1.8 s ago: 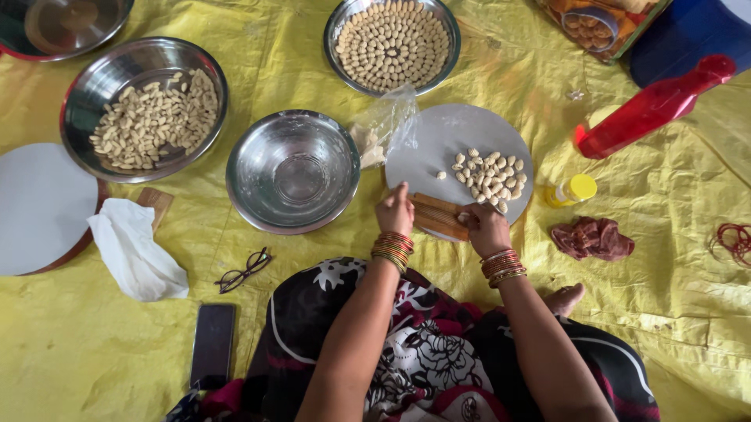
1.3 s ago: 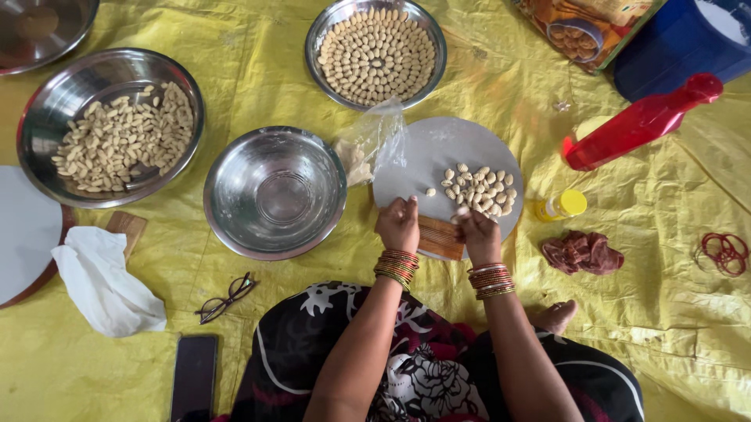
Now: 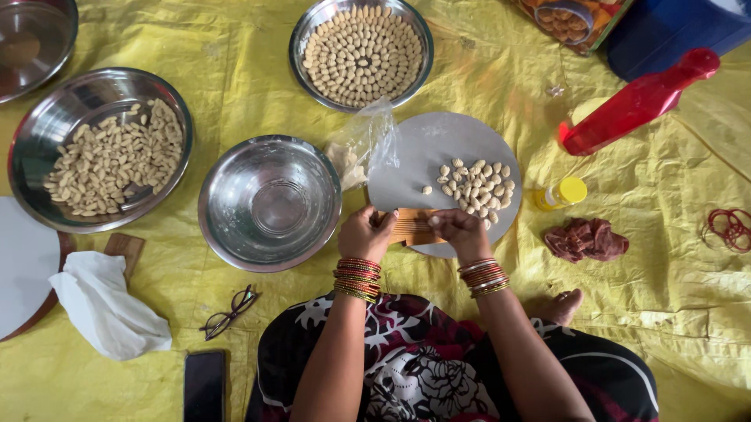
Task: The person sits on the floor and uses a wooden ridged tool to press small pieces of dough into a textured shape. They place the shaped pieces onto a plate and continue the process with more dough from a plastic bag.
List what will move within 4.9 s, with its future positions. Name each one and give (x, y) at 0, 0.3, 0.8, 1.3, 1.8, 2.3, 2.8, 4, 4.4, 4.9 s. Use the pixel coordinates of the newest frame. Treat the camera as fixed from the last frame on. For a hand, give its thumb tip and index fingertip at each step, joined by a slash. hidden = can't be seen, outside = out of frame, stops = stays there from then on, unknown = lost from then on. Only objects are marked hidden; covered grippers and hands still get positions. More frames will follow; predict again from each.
small dough piece: hidden hidden (421, 223) (426, 223) (430, 223) (437, 223) (442, 221) (431, 202) stops
left hand: (396, 212)/(387, 216) (394, 208)/(386, 209) (396, 211)/(390, 220) (395, 211)/(389, 223) (393, 212)/(390, 220) (392, 212)/(387, 221) (390, 211)/(384, 224) (375, 214)/(361, 230) (387, 215)/(371, 228) (395, 216)/(383, 223)
right hand: (437, 221)/(434, 217) (424, 224)/(422, 218) (422, 224)/(423, 217) (429, 225)/(429, 217) (437, 228)/(436, 218) (442, 227)/(440, 219) (449, 225)/(448, 220) (485, 225)/(485, 226) (447, 217)/(443, 213) (414, 230)/(413, 221)

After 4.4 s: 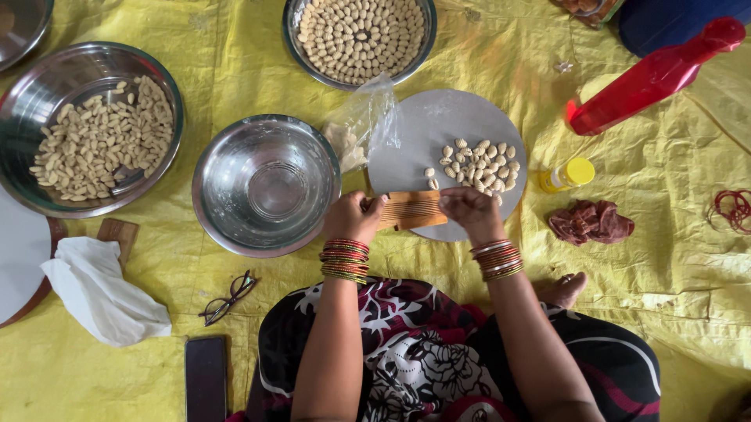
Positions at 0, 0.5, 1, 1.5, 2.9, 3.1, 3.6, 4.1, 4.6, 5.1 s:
small dough piece: hidden hidden (414, 211) (419, 210) (435, 205) (433, 192) (425, 153) stops
left hand: (386, 197)/(369, 211) (394, 198)/(381, 205) (391, 199)/(377, 210) (389, 201)/(371, 212) (375, 212)/(356, 212) (374, 206)/(355, 204) (403, 184)/(400, 173) (408, 184)/(418, 182) (421, 199)/(413, 174) (422, 199)/(417, 187)
right hand: (447, 199)/(443, 194) (414, 212)/(412, 203) (415, 212)/(417, 203) (423, 211)/(423, 203) (438, 203)/(438, 196) (459, 189)/(455, 174) (403, 230)/(400, 208) (416, 214)/(409, 206) (424, 205)/(417, 200) (439, 198)/(428, 193)

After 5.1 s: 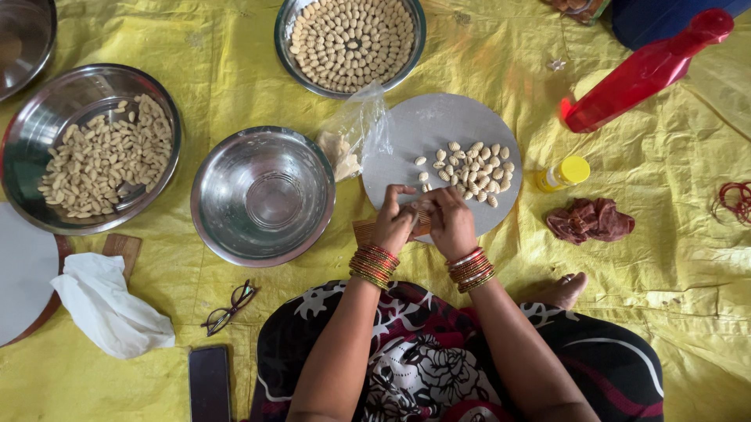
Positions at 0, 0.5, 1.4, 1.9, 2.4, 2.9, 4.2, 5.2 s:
small dough piece: hidden hidden hidden (417, 212) (421, 212) (428, 210) (439, 208) (437, 183)
left hand: (419, 203)/(414, 192) (391, 186)/(387, 190) (390, 220)/(367, 218) (397, 211)/(378, 212) (396, 210)/(378, 212) (393, 209)/(376, 208) (390, 210)/(371, 209) (380, 180)/(382, 182)
right hand: (436, 202)/(424, 198) (467, 188)/(459, 179) (452, 196)/(448, 189) (423, 214)/(414, 203) (422, 214)/(423, 207) (433, 214)/(431, 205) (446, 211)/(446, 205) (440, 193)/(433, 179)

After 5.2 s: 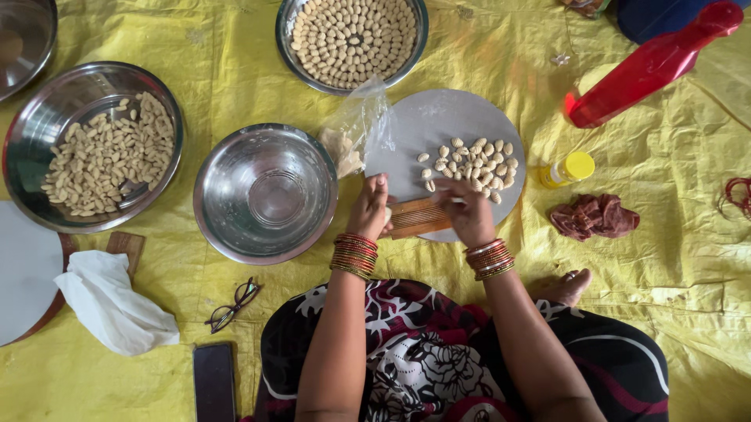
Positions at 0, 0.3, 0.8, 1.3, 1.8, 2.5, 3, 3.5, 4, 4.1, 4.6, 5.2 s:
small dough piece: hidden hidden hidden hidden (465, 186) (467, 188) hidden hidden hidden hidden (418, 212) (419, 213)
left hand: (382, 180)/(384, 182) (399, 187)/(400, 172) (418, 200)/(428, 191) (425, 192)/(419, 180) (383, 190)/(391, 181) (382, 226)/(359, 209) (386, 227)/(362, 212) (394, 214)/(374, 197) stops
right hand: (442, 193)/(435, 179) (405, 231)/(397, 209) (420, 218)/(416, 212) (434, 205)/(422, 198) (465, 186)/(461, 176) (482, 175)/(464, 183) (462, 192)/(455, 179) (449, 198)/(443, 194) (439, 209)/(432, 198) (438, 211)/(432, 200) (421, 214)/(418, 205) (423, 214)/(423, 206)

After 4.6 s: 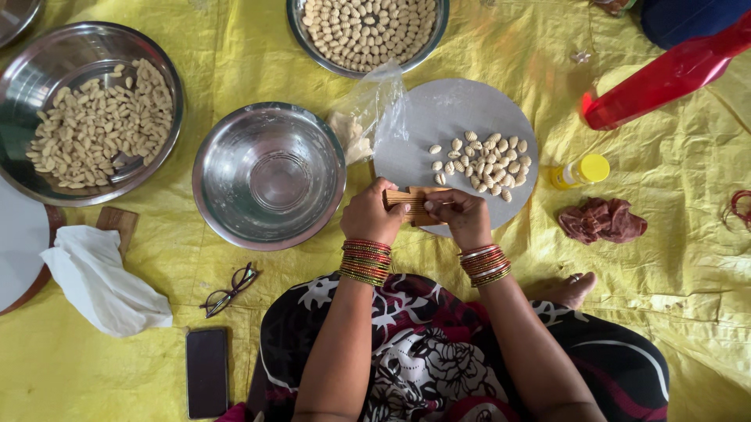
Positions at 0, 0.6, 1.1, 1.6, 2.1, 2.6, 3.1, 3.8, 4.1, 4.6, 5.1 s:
lump of dough: hidden hidden hidden hidden hidden hidden (401, 208) (414, 212) (420, 214) hidden hidden
small dough piece: (429, 205) (430, 206) (436, 203) (441, 204) (444, 204) (450, 191) (456, 175) stops
small dough piece: hidden hidden hidden hidden hidden hidden hidden hidden hidden (441, 195) (476, 175)
left hand: (407, 206)/(391, 191) (403, 205)/(389, 190) (401, 204)/(388, 189) (399, 204)/(386, 190) (396, 206)/(382, 191) (386, 212)/(370, 195) (408, 173)/(399, 160) (429, 190)/(435, 176) (430, 185)/(438, 187) (438, 185)/(437, 172) (380, 162)/(385, 169)
right hand: (431, 207)/(429, 198) (433, 207)/(434, 198) (440, 206)/(441, 198) (447, 207)/(447, 198) (456, 205)/(452, 199) (451, 201)/(453, 195) (419, 222)/(415, 197) (426, 217)/(421, 208) (438, 209)/(429, 202) (440, 195)/(435, 196) (485, 180)/(483, 170)

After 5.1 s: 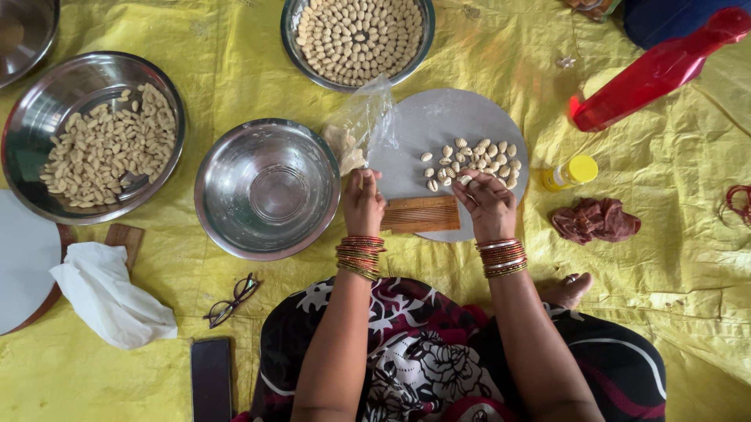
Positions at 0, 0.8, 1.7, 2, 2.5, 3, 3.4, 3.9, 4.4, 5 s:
small dough piece: (465, 179) (470, 185) (462, 191) (458, 190) (457, 191) (433, 202) (415, 211) (417, 212) (421, 211) (426, 211)
left hand: (372, 171)/(377, 177) (385, 220)/(363, 205) (392, 215)/(367, 197) (392, 214)/(367, 196) (396, 210)/(373, 190) (400, 206)/(383, 194) stops
right hand: (473, 184)/(471, 175) (493, 178)/(472, 182) (463, 186)/(461, 185) (461, 190)/(458, 181) (465, 185)/(451, 187) (431, 209)/(427, 203) (418, 211)/(416, 202) (420, 212)/(421, 205) (426, 213)/(426, 206) (433, 214)/(433, 205)

